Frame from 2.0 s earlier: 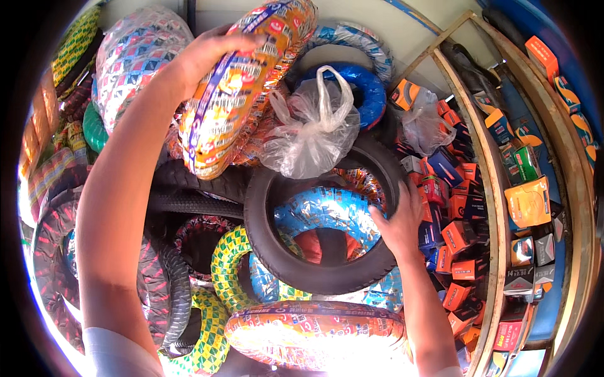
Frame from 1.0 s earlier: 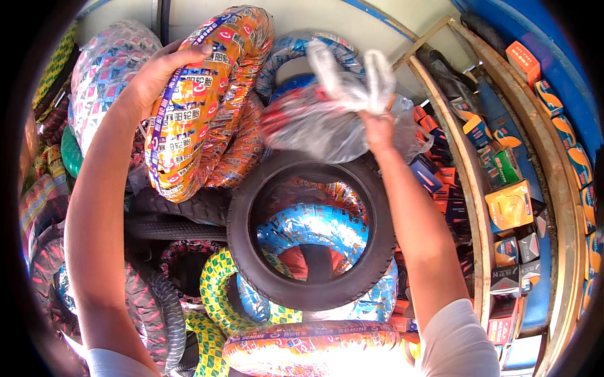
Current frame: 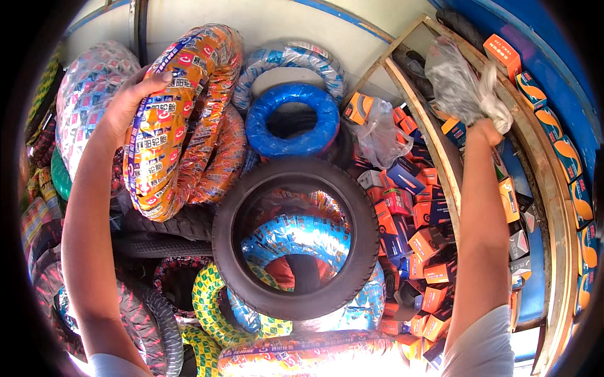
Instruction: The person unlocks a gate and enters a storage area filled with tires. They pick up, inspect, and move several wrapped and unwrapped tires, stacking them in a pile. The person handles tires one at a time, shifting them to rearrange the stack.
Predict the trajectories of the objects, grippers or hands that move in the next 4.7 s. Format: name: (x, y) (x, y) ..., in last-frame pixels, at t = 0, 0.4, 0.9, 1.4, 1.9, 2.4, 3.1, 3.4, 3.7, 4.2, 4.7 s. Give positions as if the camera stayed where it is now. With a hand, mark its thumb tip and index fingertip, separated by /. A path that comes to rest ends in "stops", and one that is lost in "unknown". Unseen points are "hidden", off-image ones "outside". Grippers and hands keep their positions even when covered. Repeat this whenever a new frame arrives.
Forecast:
clear plastic bag with red contents: (461, 83) (434, 85) (404, 105) (468, 76) (447, 85) (439, 85) (450, 88) (441, 87) (448, 76) (468, 86) (468, 92)
left hand: (172, 71)/(181, 67) (174, 73)/(184, 69) (180, 73)/(187, 70) (177, 72)/(187, 68) (175, 73)/(184, 67) (176, 73)/(184, 68) (179, 73)/(187, 67) (179, 72)/(187, 66) (174, 71)/(183, 70) (179, 68)/(187, 67) (193, 77)/(199, 68)
right hand: (485, 120)/(490, 124) (473, 106)/(481, 101) (428, 117)/(438, 94) (496, 97)/(501, 105) (480, 94)/(477, 98) (461, 102)/(472, 100) (458, 108)/(469, 113) (440, 95)/(461, 83) (455, 88)/(460, 75) (486, 111)/(495, 109) (486, 113)/(502, 98)

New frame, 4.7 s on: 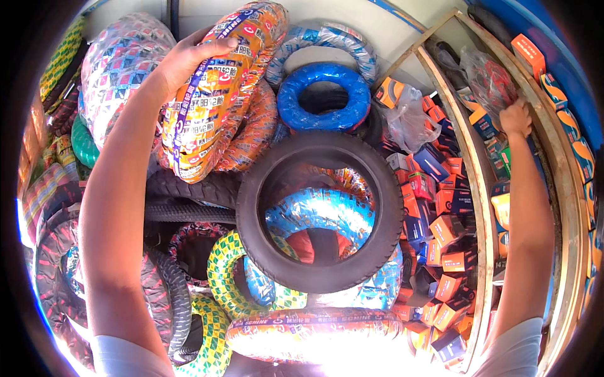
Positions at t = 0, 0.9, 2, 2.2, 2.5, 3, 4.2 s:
large unwrapped black tire: (320, 212) (317, 216) (185, 239) (83, 265) (50, 259) (88, 180) (88, 180)
orange wrapped tire: (223, 91) (173, 280) (150, 330) (170, 354) (148, 281) stops
orange wrapped tire: hidden (224, 109) (224, 109) (224, 109) (224, 109) (224, 109) (354, 127)
left hand: (236, 40)/(237, 36) (149, 342)/(129, 261) (109, 307)/(82, 282) (106, 298)/(86, 283) (105, 305)/(90, 290) (150, 339)/(122, 317) (109, 74)/(100, 50)
right hand: (507, 107)/(523, 95) (332, 268)/(349, 260) (324, 164)/(320, 169) (76, 222)/(65, 203) unknown

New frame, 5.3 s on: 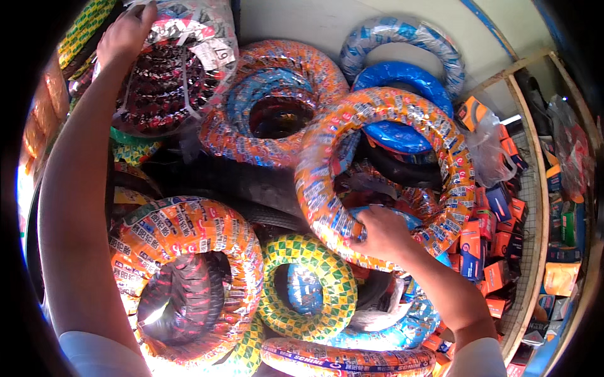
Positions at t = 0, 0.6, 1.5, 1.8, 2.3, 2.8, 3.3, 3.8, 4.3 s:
orange wrapped tire: (385, 177) (364, 267) (343, 282) stops
orange wrapped tire: (276, 104) (276, 104) (277, 107) (277, 106) (337, 215) (368, 230) (383, 152) (351, 112) (334, 118)
left hand: (151, 8)/(138, 7) (151, 11)/(138, 9) outside/(145, 8) (133, 5)/(125, 7) (142, 8)/(134, 5) (133, 12)/(127, 11) (134, 12)/(129, 12) (141, 9)/(135, 9) (131, 14)/(126, 11)
right hand: (348, 250)/(361, 216) (350, 350)/(363, 334) (297, 169)/(276, 136) (307, 166)/(280, 124) (423, 314)/(391, 248) (351, 155)/(355, 167) (451, 37)/(412, 19) (467, 161)/(436, 117) (432, 107)/(386, 87)

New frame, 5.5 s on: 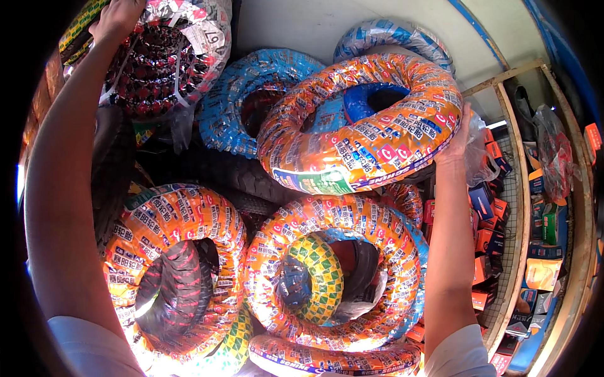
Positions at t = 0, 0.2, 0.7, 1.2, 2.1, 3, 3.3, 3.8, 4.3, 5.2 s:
orange wrapped tire: (360, 123) (371, 117) (485, 148) (446, 144) (418, 139) (418, 138) (483, 115) (397, 156) (370, 135) (354, 136)
right hand: (467, 101)/(437, 91) (474, 74)/(444, 65) (575, 174)/(563, 152) (517, 167)/(535, 142) (316, 148)/(322, 156) (338, 139)/(375, 116) (545, 132)/(490, 109) (410, 210)/(371, 213) (444, 179)/(428, 176) (419, 193)/(410, 182)

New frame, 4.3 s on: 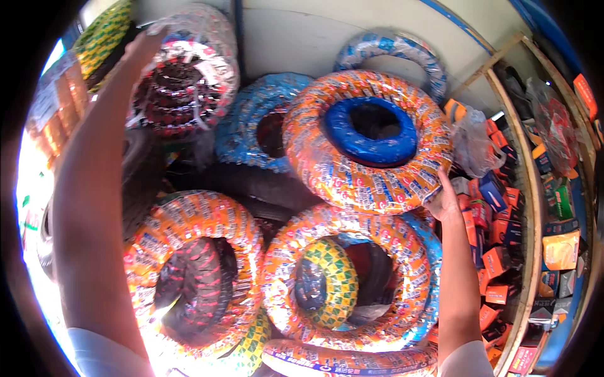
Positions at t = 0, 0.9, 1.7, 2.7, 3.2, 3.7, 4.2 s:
orange wrapped tire: (368, 141) (350, 143) (141, 106) (91, 91) stops
small dark blue wrapped tire: (372, 131) (372, 131) hidden (362, 120) (388, 128) (428, 133) (408, 129)
left hand: (167, 29)/(152, 30) (288, 154)/(286, 166) unknown
right hand: (441, 169)/(428, 171) (418, 187)/(409, 178) (373, 89)/(316, 51) (356, 166)/(360, 137) (387, 169)/(384, 137) (418, 179)/(422, 143) (360, 166)/(366, 136)

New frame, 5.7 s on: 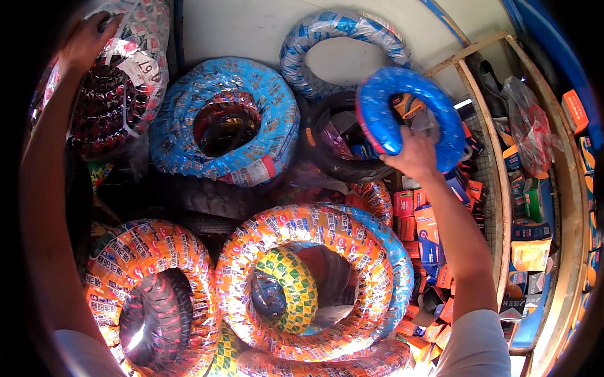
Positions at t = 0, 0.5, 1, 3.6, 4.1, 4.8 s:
small dark blue wrapped tire: (411, 123) (439, 129) (451, 124) (440, 125) stops
light blue wrapped tire: (225, 122) (225, 122) (225, 122) (214, 109) (213, 112) (202, 107)
light blue wrapped tire: hidden hidden hidden (257, 143) (245, 145) (221, 127)
left hand: (115, 19)/(104, 10) (115, 18)/(104, 11) (114, 16)/(103, 11) (112, 16)/(100, 12) (114, 13)/(99, 21) (120, 9)/(115, 5)
right hand: (388, 157)/(404, 133) (411, 154)/(421, 119) (460, 164)/(466, 137) (273, 149)/(272, 161) (293, 127)/(275, 134) (264, 109)/(252, 120)

